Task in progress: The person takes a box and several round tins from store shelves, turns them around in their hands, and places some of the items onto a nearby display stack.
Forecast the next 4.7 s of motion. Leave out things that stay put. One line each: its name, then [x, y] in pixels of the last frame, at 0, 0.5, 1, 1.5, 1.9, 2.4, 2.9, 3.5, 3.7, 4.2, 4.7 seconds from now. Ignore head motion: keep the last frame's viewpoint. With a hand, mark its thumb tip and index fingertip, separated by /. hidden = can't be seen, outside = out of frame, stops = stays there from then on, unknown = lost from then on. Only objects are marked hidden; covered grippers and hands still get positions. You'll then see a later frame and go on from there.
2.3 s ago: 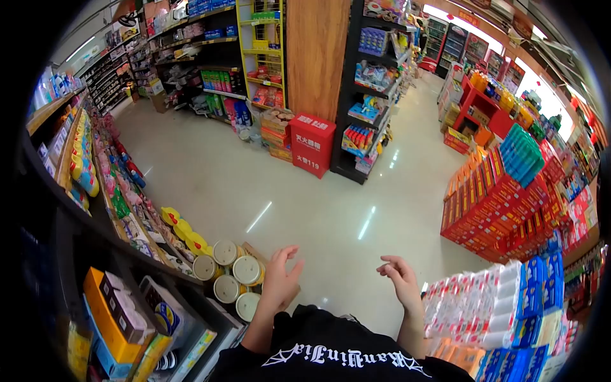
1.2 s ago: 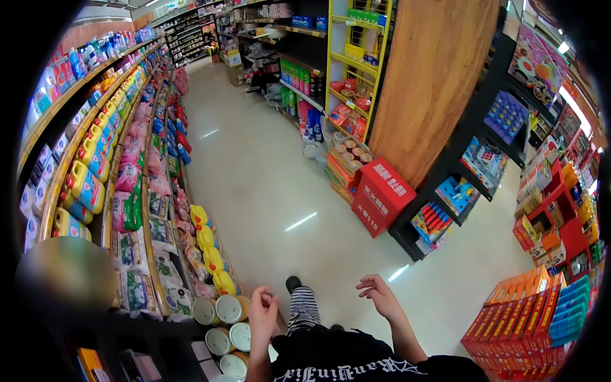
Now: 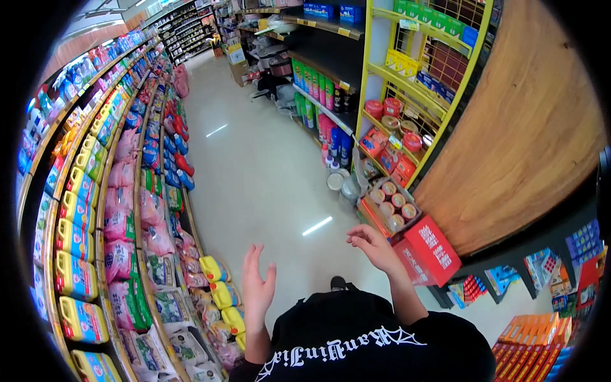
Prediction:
gold round tin with red label: [390, 122] [390, 122] [390, 122] [390, 122] [391, 121] [390, 128] [391, 147] [366, 211] [346, 248] [322, 318] outside
left hand: [271, 266]/[260, 247] [291, 182]/[287, 167] [311, 116]/[314, 106] [368, 100]/[372, 107] [385, 105]/[386, 112] [389, 116]/[389, 122] [388, 130]/[388, 133] [378, 185]/[385, 198] [363, 222]/[370, 238] [346, 311]/[347, 323] [430, 380]/outside
right hand: [352, 239]/[350, 235] [351, 177]/[348, 175] [356, 126]/[355, 126] [395, 126]/[396, 129] [395, 123]/[395, 126] [391, 121]/[396, 124] [391, 143]/[399, 147] [348, 199]/[356, 215] [323, 236]/[330, 256] [301, 313]/[301, 329] outside

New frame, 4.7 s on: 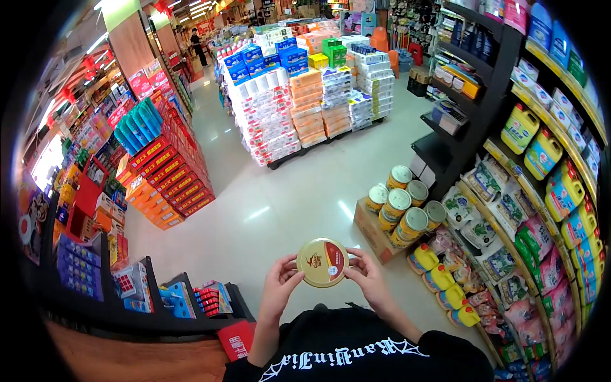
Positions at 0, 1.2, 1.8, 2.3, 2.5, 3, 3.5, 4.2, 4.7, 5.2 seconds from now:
gold round tin with red label: [323, 263] [337, 133] [325, 89] [328, 85] [342, 72] [381, 69] [394, 61] [396, 59] [417, 54] [424, 55]
left hand: [303, 274]/[298, 255] [327, 136]/[322, 130] [315, 89]/[314, 84] [320, 84]/[319, 84] [335, 69]/[334, 70] [373, 64]/[374, 66] [387, 57]/[388, 59] [391, 55]/[391, 57] [413, 51]/[413, 52] [420, 51]/[420, 53]
right hand: [346, 270]/[346, 251] [350, 132]/[350, 127] [334, 87]/[336, 86] [336, 83]/[337, 81] [350, 72]/[352, 70] [385, 70]/[390, 70] [396, 61]/[402, 63] [400, 59]/[403, 61] [422, 54]/[423, 56] [428, 55]/[429, 57]

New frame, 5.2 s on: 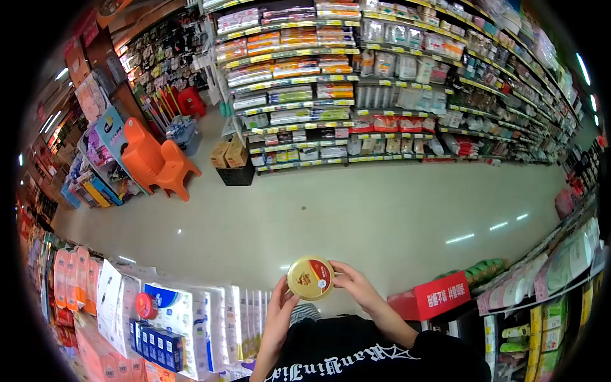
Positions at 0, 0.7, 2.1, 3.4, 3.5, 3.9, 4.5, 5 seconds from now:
gold round tin with red label: [310, 278] [203, 252] [173, 309] [168, 319] stops
left hand: [297, 297]/[287, 278] [198, 263]/[186, 259] [164, 316]/[170, 322] [255, 255]/[270, 272] [267, 245]/[284, 263] [343, 196]/[336, 199] [372, 216]/[379, 221] [373, 353]/[383, 359]
right hand: [333, 279]/[327, 264] [209, 240]/[207, 234] [165, 294]/[167, 300] [216, 285]/[225, 288] [229, 280]/[237, 284] [305, 240]/[303, 238] [346, 251]/[352, 250] outside

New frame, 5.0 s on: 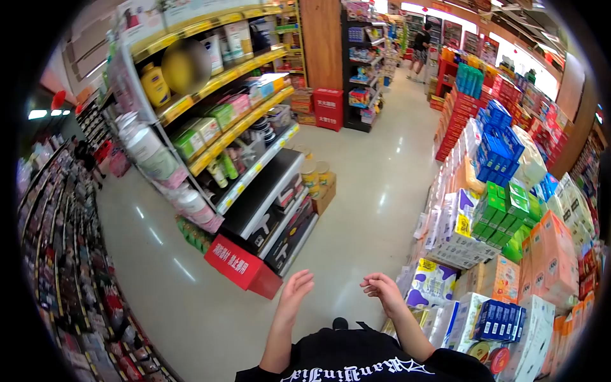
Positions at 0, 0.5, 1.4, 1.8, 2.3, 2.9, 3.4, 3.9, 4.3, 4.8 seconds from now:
left hand: [311, 285]/[308, 271] [333, 237]/[329, 228] [326, 153]/[322, 152] [361, 126]/[357, 127] [377, 120]/[375, 120] [348, 87]/[346, 88] [330, 85]/[328, 88] [327, 76]/[324, 78] [311, 72]/[307, 76] [281, 66]/[279, 71]
right hand: [371, 281]/[365, 278] [384, 246]/[379, 246] [366, 162]/[362, 162] [392, 127]/[388, 128] [403, 126]/[400, 127] [381, 96]/[379, 97] [355, 84]/[353, 85] [351, 72]/[349, 74] [334, 71]/[334, 74] [312, 66]/[314, 70]

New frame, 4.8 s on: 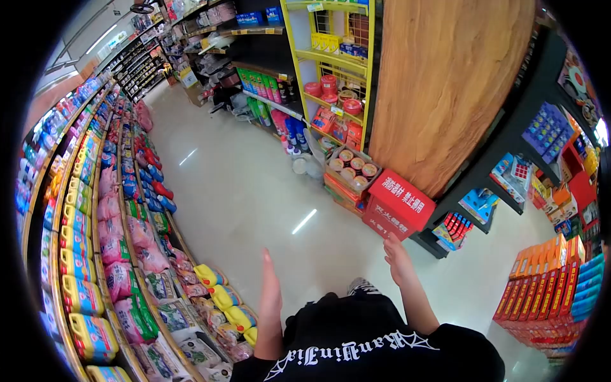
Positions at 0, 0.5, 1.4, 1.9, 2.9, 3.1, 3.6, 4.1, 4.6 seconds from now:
red round tin with gold logo: [352, 106] [352, 106] [352, 110] [349, 107] [315, 281] [299, 311] [387, 377] outside outside
left hand: [262, 258]/[261, 248] [289, 156]/[289, 157] [341, 104]/[343, 107] [341, 102]/[344, 102] [329, 263]/[341, 279] [318, 302]/[324, 316] [404, 368]/[409, 379] outside outside
right hand: [388, 241]/[391, 234] [372, 149]/[372, 151] [346, 119]/[352, 119] [345, 110]/[352, 111] [295, 287]/[305, 298] [277, 314]/[283, 320] outside outside outside

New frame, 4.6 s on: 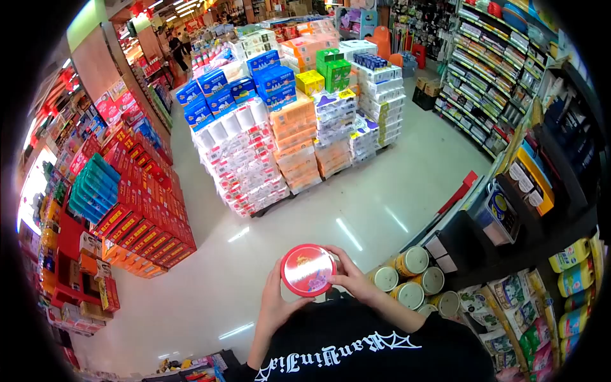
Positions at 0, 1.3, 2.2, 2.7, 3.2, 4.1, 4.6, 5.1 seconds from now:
red round tin with gold logo: [308, 270] [380, 121] [441, 101] [442, 79] [432, 71] [436, 67] [422, 58] [398, 53]
left hand: [313, 298]/[283, 259] [369, 115]/[373, 115] [432, 93]/[444, 103] [433, 74]/[443, 80] [424, 69]/[430, 73] [428, 64]/[430, 66] [419, 58]/[417, 60] [396, 54]/[393, 55]
right hand: [326, 278]/[324, 246] [377, 129]/[392, 116] [440, 104]/[450, 96] [438, 83]/[452, 78] [429, 73]/[436, 65] [441, 69]/[440, 65] [429, 57]/[426, 54] [407, 54]/[400, 52]

